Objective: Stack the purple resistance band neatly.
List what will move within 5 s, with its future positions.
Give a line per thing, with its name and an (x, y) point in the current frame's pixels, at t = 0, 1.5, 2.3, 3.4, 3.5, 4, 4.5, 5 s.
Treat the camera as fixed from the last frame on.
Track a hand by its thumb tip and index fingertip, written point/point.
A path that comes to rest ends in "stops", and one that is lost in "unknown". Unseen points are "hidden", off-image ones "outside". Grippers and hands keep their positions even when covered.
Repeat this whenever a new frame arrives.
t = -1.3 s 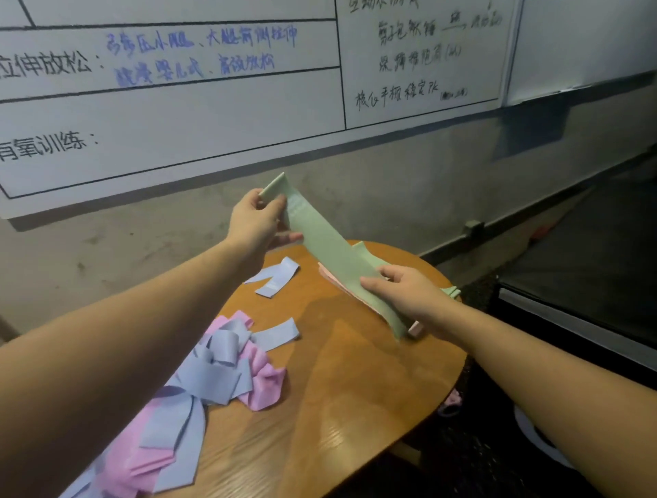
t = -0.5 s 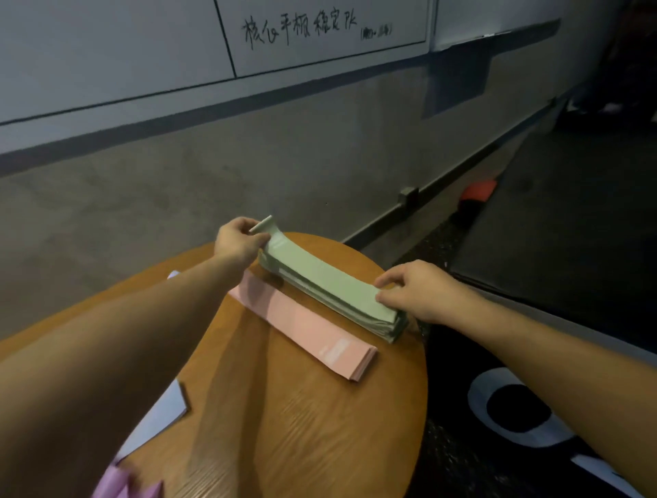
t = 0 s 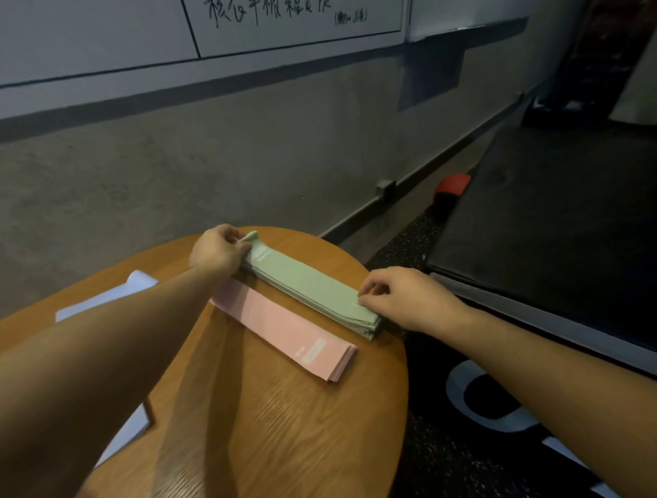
purple resistance band: hidden outside (109, 492) outside outside outside outside outside
left hand: (250, 239)/(244, 237) outside outside outside outside outside unknown
right hand: (357, 296)/(359, 296) outside (87, 488)/(86, 476) outside outside outside outside outside

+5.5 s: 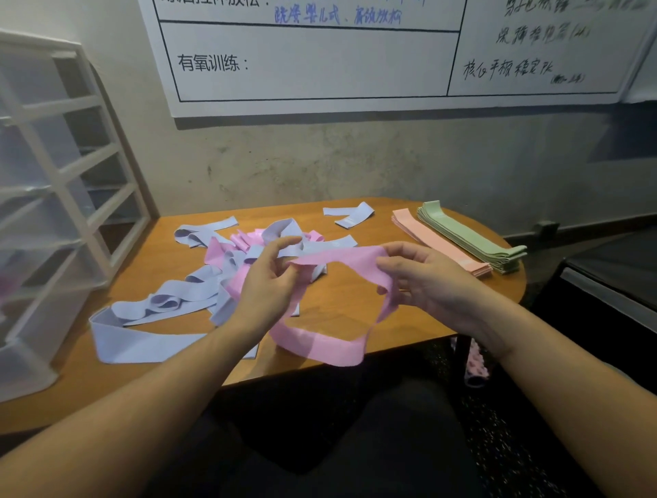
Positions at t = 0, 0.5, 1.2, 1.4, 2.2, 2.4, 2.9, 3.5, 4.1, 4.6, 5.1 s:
purple resistance band: (344, 303) (367, 301) (373, 292) (375, 279) (367, 244) (353, 253) (358, 253) (374, 261) (385, 284) stops
left hand: (294, 262)/(302, 240) (337, 291)/(342, 262) (381, 245)/(382, 245) (385, 219)/(376, 229) (347, 196)/(361, 201) (329, 199)/(344, 197) (337, 210)/(335, 201) (366, 220)/(360, 205) (368, 236)/(370, 222) (336, 236)/(351, 233) (309, 259)/(310, 260)
right hand: (373, 263)/(367, 258) (382, 242)/(379, 246) (403, 214)/(392, 237) (399, 219)/(396, 218) (377, 265)/(383, 253) (367, 297)/(372, 290) (349, 291)/(362, 271) (387, 293)/(388, 299) (392, 277)/(393, 267) (370, 263)/(365, 260) (330, 243)/(320, 241)

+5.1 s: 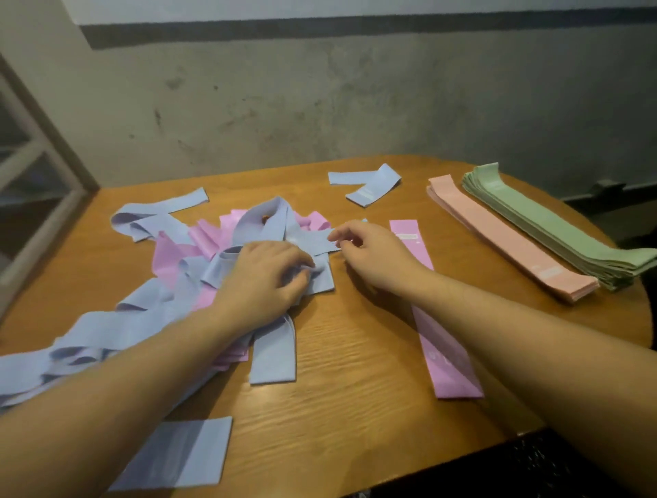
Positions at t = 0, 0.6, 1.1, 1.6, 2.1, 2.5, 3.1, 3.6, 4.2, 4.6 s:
purple resistance band: (312, 221) (307, 222) (314, 202) (329, 229) (364, 247) (413, 360) hidden hidden hidden hidden
left hand: (309, 270)/(312, 267) (314, 267)/(307, 259) (312, 261)/(296, 220) (330, 270)/(307, 213) (300, 241)/(302, 235) (295, 221)/(307, 227) unknown
right hand: (343, 239)/(326, 235) (315, 218)/(317, 223) (326, 173)/(331, 183) (341, 186)/(352, 190) (400, 212)/(398, 170) (439, 310)/(399, 262) unknown

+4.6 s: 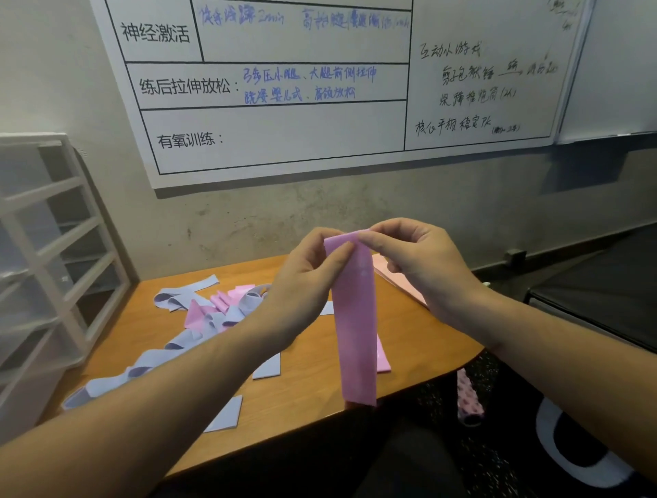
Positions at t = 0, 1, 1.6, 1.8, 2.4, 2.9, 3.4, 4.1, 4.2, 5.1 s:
purple resistance band: (355, 316) (361, 304) (367, 313) (366, 322) (366, 325) (363, 321) (360, 321) stops
left hand: (348, 244)/(356, 242) (332, 226)/(332, 229) (353, 266)/(357, 264) (350, 275)/(351, 268) (346, 277)/(353, 275) (372, 364)/(366, 349) (373, 372)/(369, 356) (345, 346)/(346, 348) (329, 350)/(329, 350) (222, 357)/(218, 348)
right hand: (362, 235)/(362, 239) (357, 315)/(355, 309) (364, 316)/(373, 316) (367, 314)/(370, 305) (366, 321)/(365, 319) (384, 357)/(383, 349) (382, 363)/(378, 360) (359, 348)/(354, 345) (342, 347)/(336, 341) (226, 367)/(224, 357)

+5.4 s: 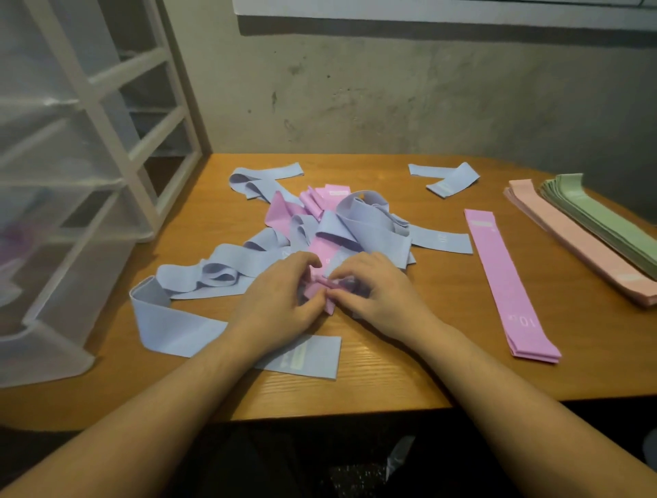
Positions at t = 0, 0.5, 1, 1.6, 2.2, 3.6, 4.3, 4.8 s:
purple resistance band: (321, 272) (323, 273) (365, 286) (426, 252) (399, 265) (601, 267) outside outside
left hand: (329, 291)/(322, 265) (328, 299)/(325, 263) (355, 312)/(362, 281) (386, 277)/(383, 257) (383, 264)/(377, 254) (471, 204)/(522, 173) outside outside
right hand: (328, 290)/(328, 279) (341, 300)/(339, 297) (392, 285)/(388, 281) (482, 229)/(483, 219) (412, 270)/(413, 280) (592, 284)/outside outside outside

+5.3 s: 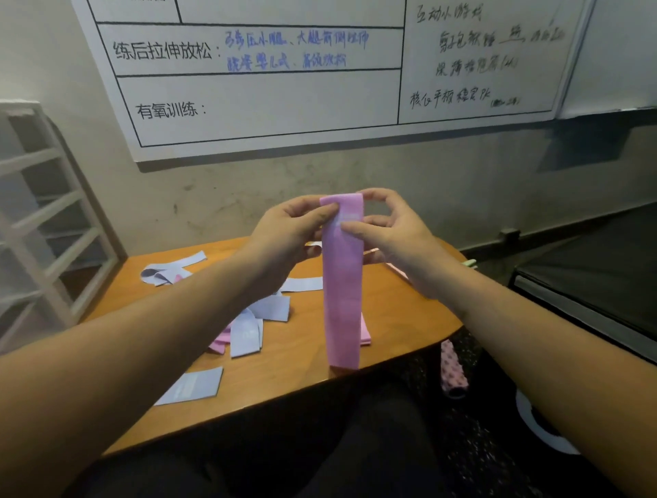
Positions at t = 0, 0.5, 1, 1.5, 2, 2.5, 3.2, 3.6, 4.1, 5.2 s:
purple resistance band: (343, 282) (346, 282) (349, 293) (345, 305) (347, 309) (348, 312) (341, 296) stops
left hand: (336, 207)/(343, 206) (341, 214)/(341, 213) (334, 241)/(333, 240) (327, 258)/(329, 253) (332, 256)/(333, 255) (337, 259)/(339, 259) (305, 284)/(306, 284) (230, 289)/(234, 286) (203, 304)/(209, 293) (206, 308)/(213, 290)
right hand: (343, 225)/(352, 202) (346, 258)/(346, 252) (350, 269)/(347, 270) (352, 274)/(351, 266) (354, 271)/(353, 271) (353, 270)/(353, 269) (335, 277)/(331, 271) (271, 283)/(263, 273) (226, 274)/(216, 262) (224, 297)/(230, 297)

